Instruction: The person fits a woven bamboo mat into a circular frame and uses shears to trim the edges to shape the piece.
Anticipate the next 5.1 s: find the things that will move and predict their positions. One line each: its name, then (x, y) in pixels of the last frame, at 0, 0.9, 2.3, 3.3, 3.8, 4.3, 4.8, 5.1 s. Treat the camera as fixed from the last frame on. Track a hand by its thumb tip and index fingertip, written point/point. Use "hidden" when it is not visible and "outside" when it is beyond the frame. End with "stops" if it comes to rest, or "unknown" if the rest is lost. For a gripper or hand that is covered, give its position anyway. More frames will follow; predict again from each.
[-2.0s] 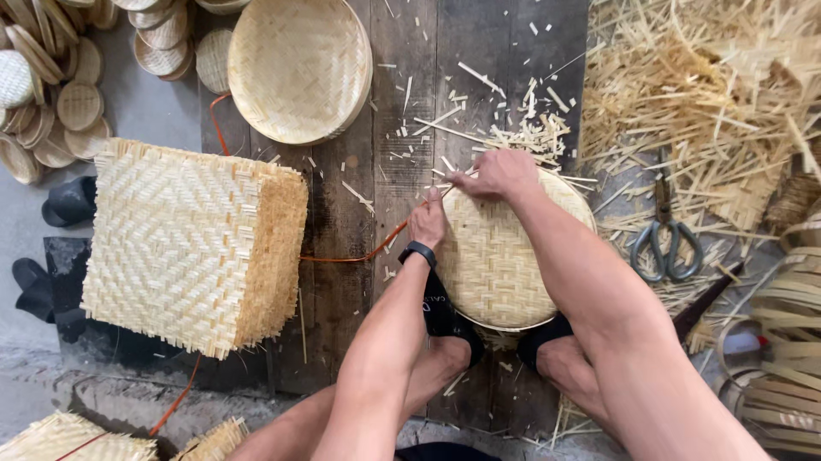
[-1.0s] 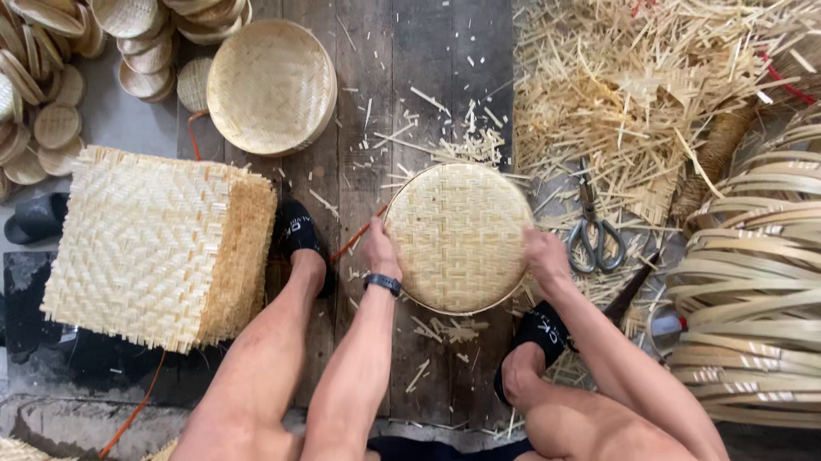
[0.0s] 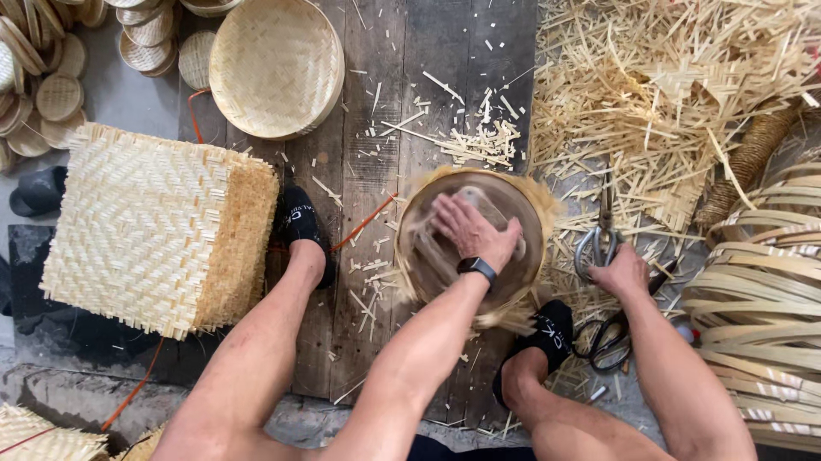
round wooden mold: (470, 238) (462, 231) (458, 245) (457, 251) stops
round rimmed woven bamboo tray: (470, 238) (461, 231) (457, 245) (457, 251) stops
gray-green handled shears: (603, 237) (546, 217) (534, 223) (535, 220) (533, 215) (526, 218) (527, 220) (553, 219)
left hand: (514, 219)/(450, 192) (499, 258)/(493, 204) (504, 272)/(472, 224) (472, 308)/(480, 254) (440, 311)/(473, 267) (487, 278)/(466, 220) (476, 292)/(480, 233) (461, 299)/(484, 249)
right hand: (593, 271)/(621, 255) (545, 225)/(568, 211) (538, 230)/(567, 217) (548, 225)/(564, 221) (552, 221)/(563, 221) (540, 229)/(555, 216) (535, 224)/(553, 222) (553, 235)/(582, 220)

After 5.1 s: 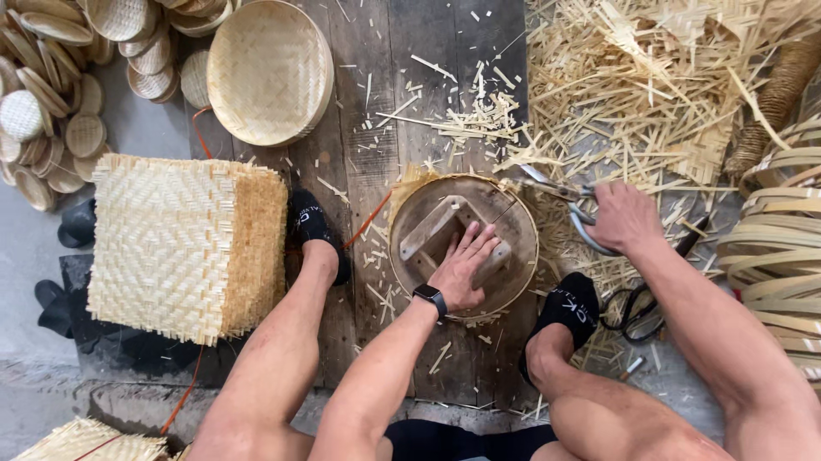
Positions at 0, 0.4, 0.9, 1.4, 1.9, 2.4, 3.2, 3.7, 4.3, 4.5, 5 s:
round wooden mold: (463, 246) (470, 248) (468, 248) (468, 245) (466, 249) (467, 248) (469, 254) (474, 253) (471, 250) (471, 255) (479, 254)
round rimmed woven bamboo tray: (463, 246) (470, 248) (468, 248) (468, 245) (466, 249) (467, 248) (469, 254) (475, 253) (471, 249) (471, 254) (479, 254)
gray-green handled shears: (572, 199) (545, 206) (537, 197) (541, 200) (547, 206) (556, 205) (590, 206) (633, 232) stops
left hand: (479, 291)/(497, 238) (474, 291)/(508, 247) (517, 266)/(471, 222) (503, 284)/(483, 226) (477, 295)/(486, 241) (464, 302)/(489, 255) (481, 226)/(484, 224) (521, 204)/(517, 196) (429, 203)/(421, 198) (423, 207)/(416, 204) (411, 269)/(412, 273)
right hand: (574, 216)/(605, 196) (550, 226)/(583, 205) (543, 209)/(570, 193) (542, 206)/(574, 201) (548, 213)/(569, 204) (562, 212)/(583, 207) (597, 220)/(613, 228) (541, 253)/(545, 254) (536, 264)/(546, 259) (535, 267)/(544, 260) (542, 269)/(546, 262)

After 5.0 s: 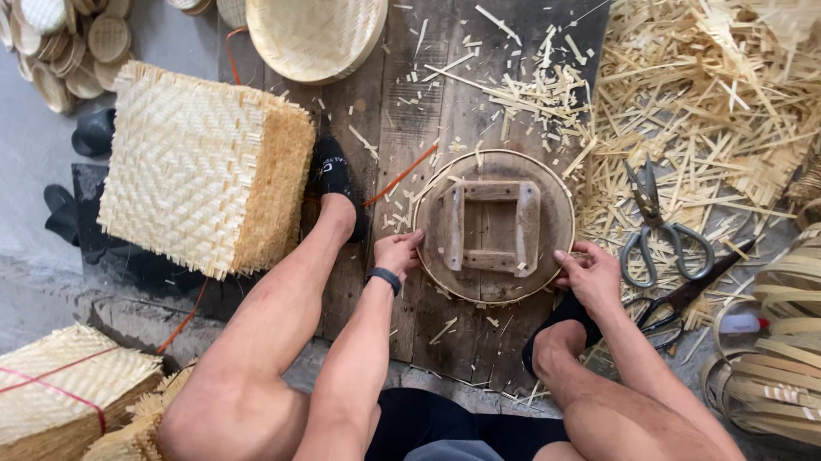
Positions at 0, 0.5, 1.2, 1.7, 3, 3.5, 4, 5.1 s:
round wooden mold: (494, 227) (506, 199) (517, 171) (577, 243) (542, 202) (480, 187) stops
round rimmed woven bamboo tray: (494, 227) (506, 199) (505, 164) (519, 164) hidden hidden outside outside
square woven bamboo mat: (186, 166) (186, 166) (186, 166) (186, 166) (186, 166) (164, 177) (143, 173) (521, 177)
left hand: (421, 232)/(420, 236) (471, 267)/(465, 267) (462, 213)/(437, 205) (471, 192)/(463, 156) (270, 211)/(204, 180) (219, 222)/(197, 215) (182, 219)/(186, 226) (433, 185)/(421, 186)
right hand: (558, 252)/(563, 245) (569, 244)/(573, 246) (517, 185)/(517, 168) (635, 232)/(607, 202) (645, 222)/(610, 197) (544, 252)/(533, 259) (564, 249)/(556, 254) (590, 202)/(637, 181)

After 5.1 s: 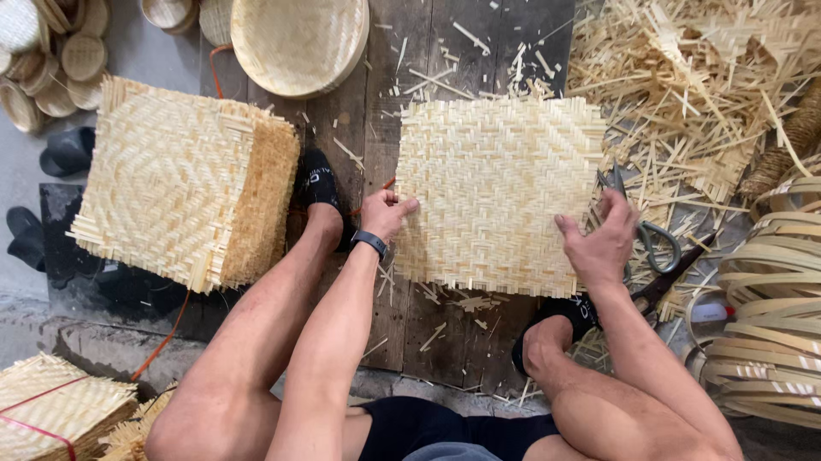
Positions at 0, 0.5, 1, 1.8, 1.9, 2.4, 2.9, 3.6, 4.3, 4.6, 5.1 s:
square woven bamboo mat: (498, 195) (535, 199) (489, 193) (468, 180) (470, 182) (461, 179) (502, 190) stops
thin bamboo hoop: hidden hidden hidden hidden hidden outside (626, 235) (575, 344) (523, 151) (519, 246) (520, 210)
left hand: (415, 203)/(403, 204) (506, 268)/(509, 262) (411, 208)/(398, 202) (405, 194)/(384, 180) (406, 194)/(381, 177) (403, 192)/(361, 172) (469, 92)/(515, 97) (488, 182)/(489, 252) (364, 159)/(398, 168) (416, 148)/(416, 183) (389, 154)/(391, 186)
right hand: (562, 217)/(602, 197) (486, 250)/(492, 212) (476, 245)/(480, 205) outside outside outside (813, 355)/(783, 315) (506, 221)/(562, 227) (724, 126)/(655, 135) (656, 147)/(655, 200) (690, 147)/(684, 200)

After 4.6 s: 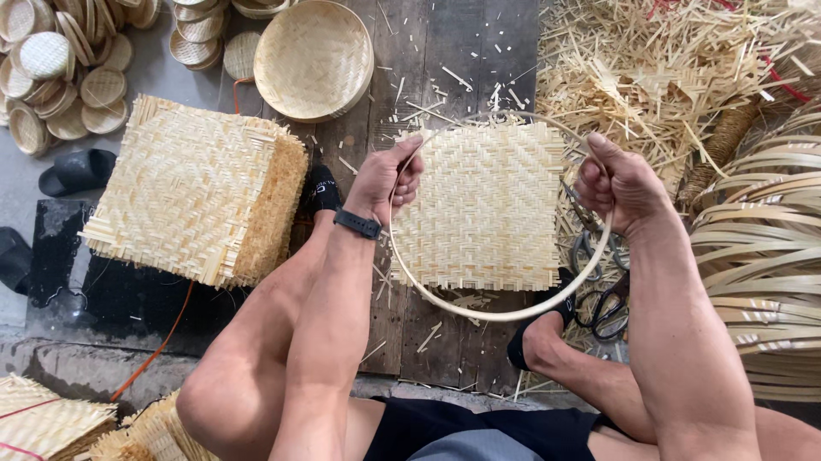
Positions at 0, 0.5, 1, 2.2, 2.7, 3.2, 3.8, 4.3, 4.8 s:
square woven bamboo mat: (477, 205) (477, 205) (477, 205) (477, 205) (477, 205) (478, 212) (469, 211) (464, 224) (456, 230)
thin bamboo hoop: (500, 215) (498, 191) (467, 196) (469, 207) (469, 209) (474, 205) (470, 198) (465, 211) (458, 216)
left hand: (414, 138)/(414, 167) (388, 151)/(389, 178) (394, 190)/(388, 186) (403, 219)/(397, 213) (400, 222)/(392, 213) (459, 145)/(462, 143) (463, 135)/(451, 153) (462, 141)/(458, 154) (471, 142)/(453, 165)
right hand: (592, 131)/(597, 169) (616, 135)/(618, 173) (541, 197)/(548, 190) (538, 201)/(544, 198) (529, 205)/(541, 186) (443, 257)/(433, 234) (483, 137)/(484, 133) (503, 158)/(516, 158) (507, 157)/(504, 181)

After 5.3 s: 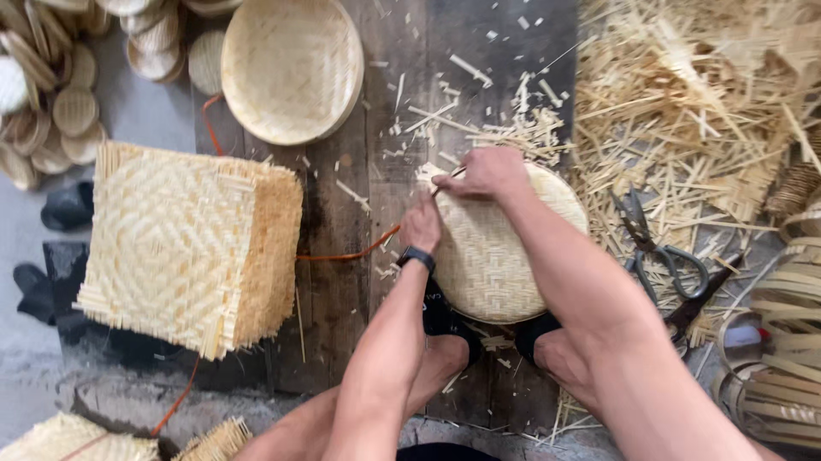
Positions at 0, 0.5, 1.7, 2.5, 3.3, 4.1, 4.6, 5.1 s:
long black shears: (693, 305) (693, 305) (693, 305) (674, 308) (683, 316) (717, 251) (639, 251) (614, 256)
square woven bamboo mat: (507, 241) (501, 218) (518, 244) (511, 239) (515, 238) (516, 241) (505, 242) (505, 247)
thin bamboo hoop: (507, 243) (501, 223) (520, 247) (516, 242) (518, 240) (517, 243) (506, 244) (507, 248)
left hand: (426, 189)/(428, 208) (407, 176)/(425, 186) (418, 222)/(425, 218) (563, 272)/(507, 200) (554, 289)/(530, 213) (571, 233)/(482, 199) (562, 259)/(516, 208) (555, 262)/(519, 209)
right hand: (437, 184)/(480, 188) (593, 184)/(613, 148) (627, 233)/(607, 220) (632, 330)/(670, 327) (650, 327)/(656, 344) (645, 274)/(662, 273) (627, 269)/(659, 256) (614, 275)/(637, 271)

